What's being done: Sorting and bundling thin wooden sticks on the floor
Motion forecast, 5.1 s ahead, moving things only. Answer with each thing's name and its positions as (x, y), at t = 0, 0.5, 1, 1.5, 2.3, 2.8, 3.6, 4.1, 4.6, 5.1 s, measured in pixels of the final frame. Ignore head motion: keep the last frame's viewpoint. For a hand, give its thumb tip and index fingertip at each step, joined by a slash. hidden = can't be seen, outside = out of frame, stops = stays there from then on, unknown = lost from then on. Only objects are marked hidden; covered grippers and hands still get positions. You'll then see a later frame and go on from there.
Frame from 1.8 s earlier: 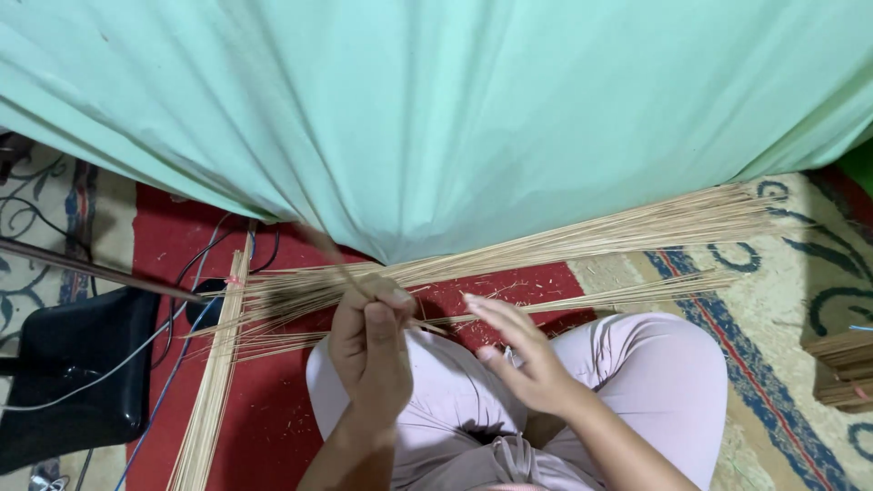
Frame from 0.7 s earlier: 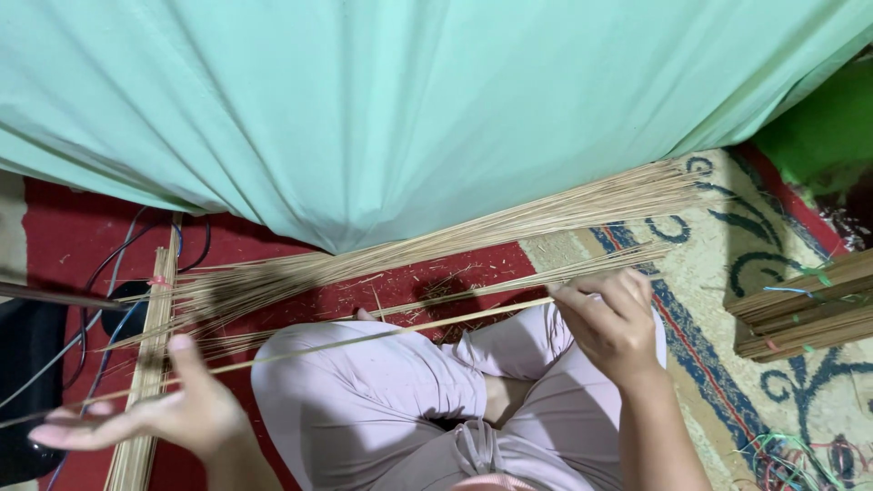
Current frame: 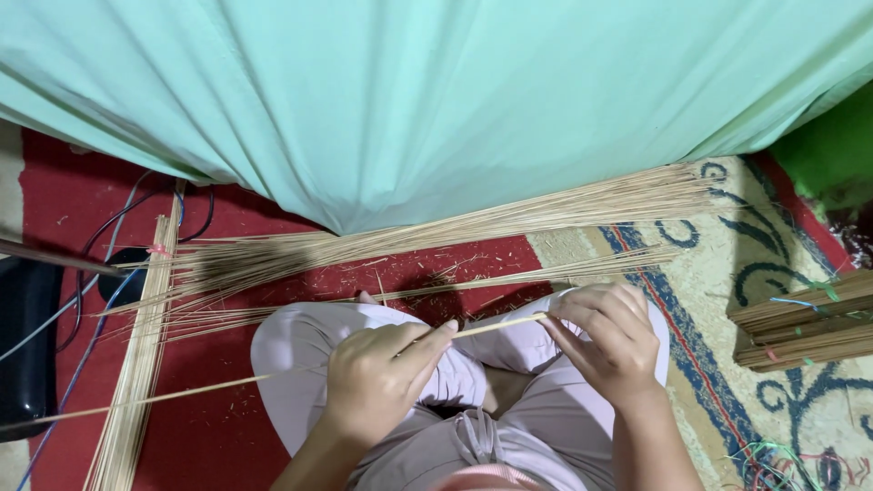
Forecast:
single thin wooden stick: (273, 375) (273, 399) (270, 391) (264, 385) (259, 378) stops
left hand: (437, 344)/(446, 326) (485, 345)/(490, 330) (494, 343)/(473, 321) (481, 343)/(471, 349) (482, 360)/(469, 370) (483, 361)/(462, 374) (471, 367)/(468, 376) (476, 355)/(470, 347) (465, 353)/(473, 347) (466, 371)/(468, 369)
right hand: (541, 315)/(553, 309) (516, 337)/(521, 325) (512, 343)/(524, 326) (524, 346)/(530, 339) (521, 346)/(521, 352) (521, 346)/(521, 354) (525, 344)/(528, 358) (536, 341)/(543, 340) (533, 340)/(539, 346) (529, 342)/(531, 353)

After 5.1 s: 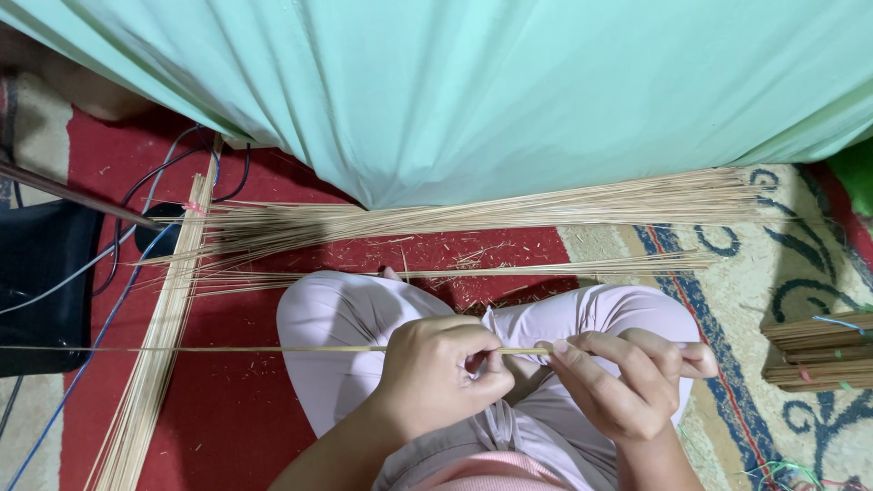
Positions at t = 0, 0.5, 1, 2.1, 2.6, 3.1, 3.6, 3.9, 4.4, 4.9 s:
single thin wooden stick: (286, 349) (285, 346) (286, 332) (287, 340) (287, 343) (287, 340) (297, 336) (331, 328) (349, 313) (351, 317)
left hand: (491, 362)/(494, 361) (482, 354)/(493, 358) (480, 305)/(475, 308) (518, 354)/(506, 359) (513, 354)/(498, 358) (509, 354)/(496, 361) (501, 338)/(497, 335) (487, 323)/(482, 319) (468, 312)/(455, 311) (497, 325)/(507, 315)
right hand: (558, 341)/(560, 352) (560, 339)/(562, 350) (556, 334)/(564, 337) (564, 338)/(567, 348) (562, 337)/(563, 353) (560, 340)/(563, 354) (566, 329)/(577, 336) (554, 321)/(564, 314) (579, 320)/(576, 308) (565, 324)/(557, 322)

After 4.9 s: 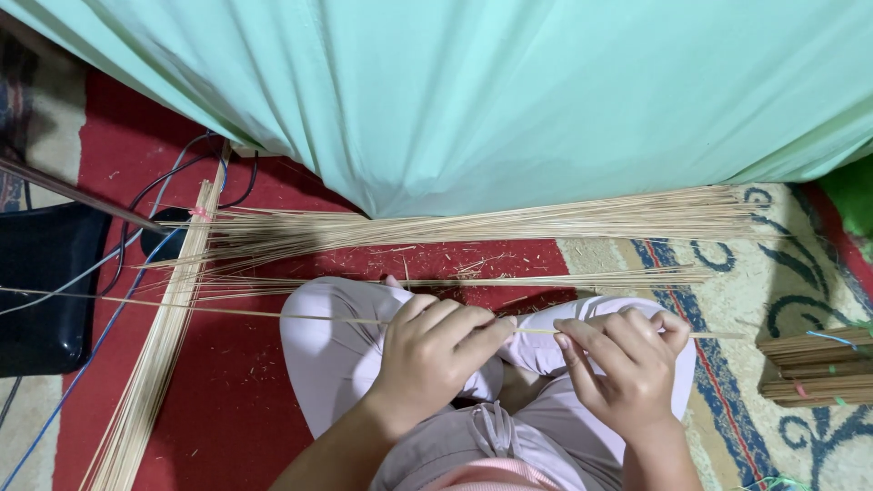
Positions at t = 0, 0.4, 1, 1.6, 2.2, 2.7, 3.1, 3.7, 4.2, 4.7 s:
single thin wooden stick: (357, 321) (368, 310) (379, 308) (393, 315) (386, 312) (387, 326) (391, 324) (418, 324) (419, 323) (432, 330)
left hand: (500, 330)/(510, 320) (428, 284)/(436, 292) (446, 312)/(423, 315) (514, 331)/(525, 312) (504, 334)/(515, 323) (507, 333)/(515, 323) (511, 337)/(523, 323) (511, 326)/(484, 325) (523, 338)/(516, 322) (503, 331)/(499, 335)
right hand: (566, 331)/(559, 328) (578, 326)/(573, 326) (596, 321)/(597, 323) (539, 331)/(537, 316) (552, 337)/(549, 332) (537, 339)/(532, 319) (537, 338)/(538, 324) (544, 335)/(550, 329) (541, 339)/(546, 330) (533, 348)/(532, 336)

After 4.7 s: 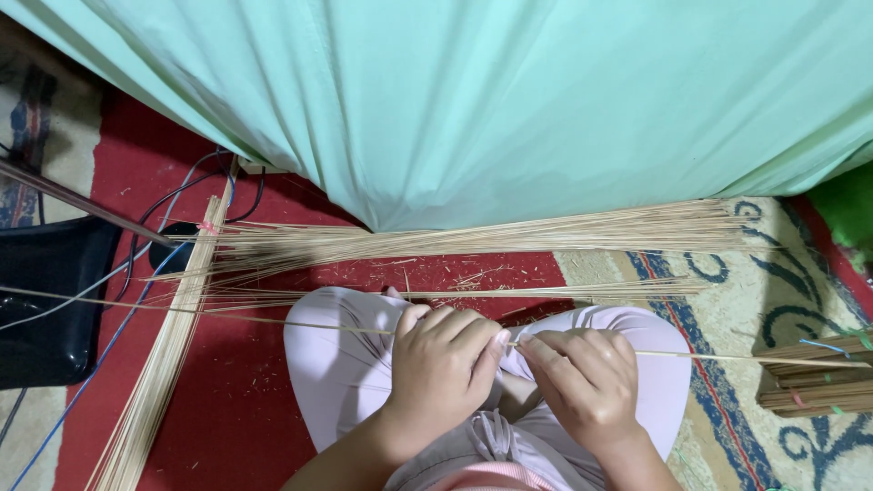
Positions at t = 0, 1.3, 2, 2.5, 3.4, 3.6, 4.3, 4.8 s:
single thin wooden stick: (430, 336) (420, 333) (434, 337) (435, 333) (438, 317) (438, 318) (435, 323) (428, 319)
left hand: (499, 335)/(494, 339) (504, 347)/(491, 349) (495, 341)/(499, 330) (512, 344)/(506, 339) (501, 338)/(498, 330) (500, 335)/(491, 332) (499, 338)/(495, 330) (515, 347)/(501, 303)

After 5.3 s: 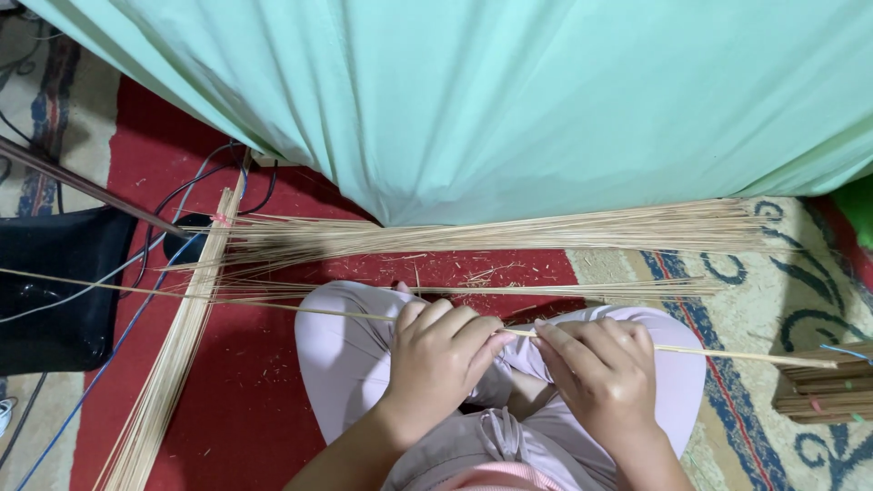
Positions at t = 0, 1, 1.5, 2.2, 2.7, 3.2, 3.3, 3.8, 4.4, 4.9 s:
single thin wooden stick: (426, 323) (445, 310) (452, 303) (472, 320) stops
left hand: (509, 333)/(497, 325) (424, 313)/(423, 304) (418, 305)/(413, 302) (454, 312)/(460, 304) (473, 331)/(474, 327) (469, 331)/(472, 331) (467, 332)/(472, 327) (457, 321)/(457, 327) (464, 320)/(469, 318) (485, 325)/(485, 326)
right hand: (542, 340)/(540, 326) (607, 324)/(609, 311) (650, 310)/(646, 298) (633, 324)/(631, 315) (619, 330)/(618, 322) (617, 328)/(615, 323) (614, 331)/(614, 322) (614, 335)/(612, 320) (605, 337)/(601, 319) (597, 335)/(593, 322)

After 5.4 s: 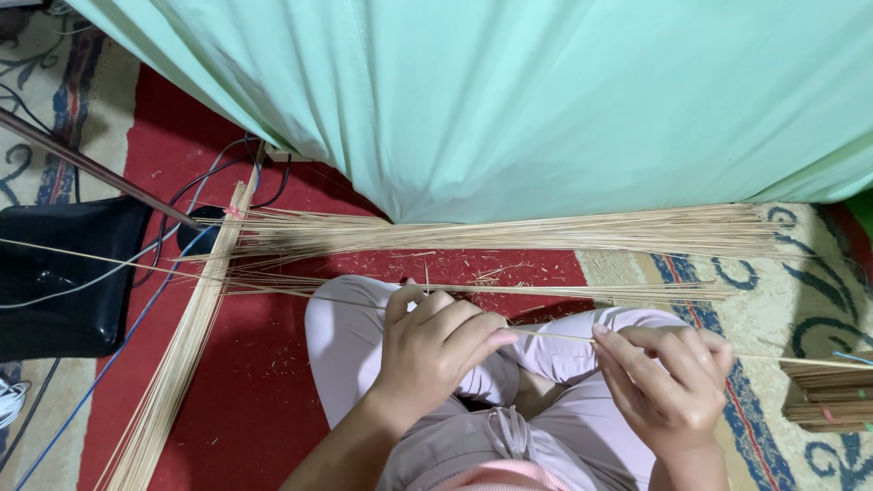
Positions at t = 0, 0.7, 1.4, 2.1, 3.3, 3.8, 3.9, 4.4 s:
single thin wooden stick: (484, 326) (476, 328) (475, 326) (466, 309) (490, 256) (494, 280) (497, 285) hidden
left hand: (514, 332)/(499, 321) (464, 318)/(455, 310) (458, 313)/(464, 308) (332, 294)/(334, 288) (450, 256)/(449, 251) (458, 280)/(456, 280) (451, 287)/(449, 284) (452, 243)/(449, 241)
right hand: (599, 340)/(600, 330) (658, 337)/(664, 340) (653, 341)/(660, 341) (761, 354)/(778, 350) (585, 275)/(585, 265) (556, 287)/(552, 284) (556, 287)/(552, 283) (546, 255)/(545, 251)

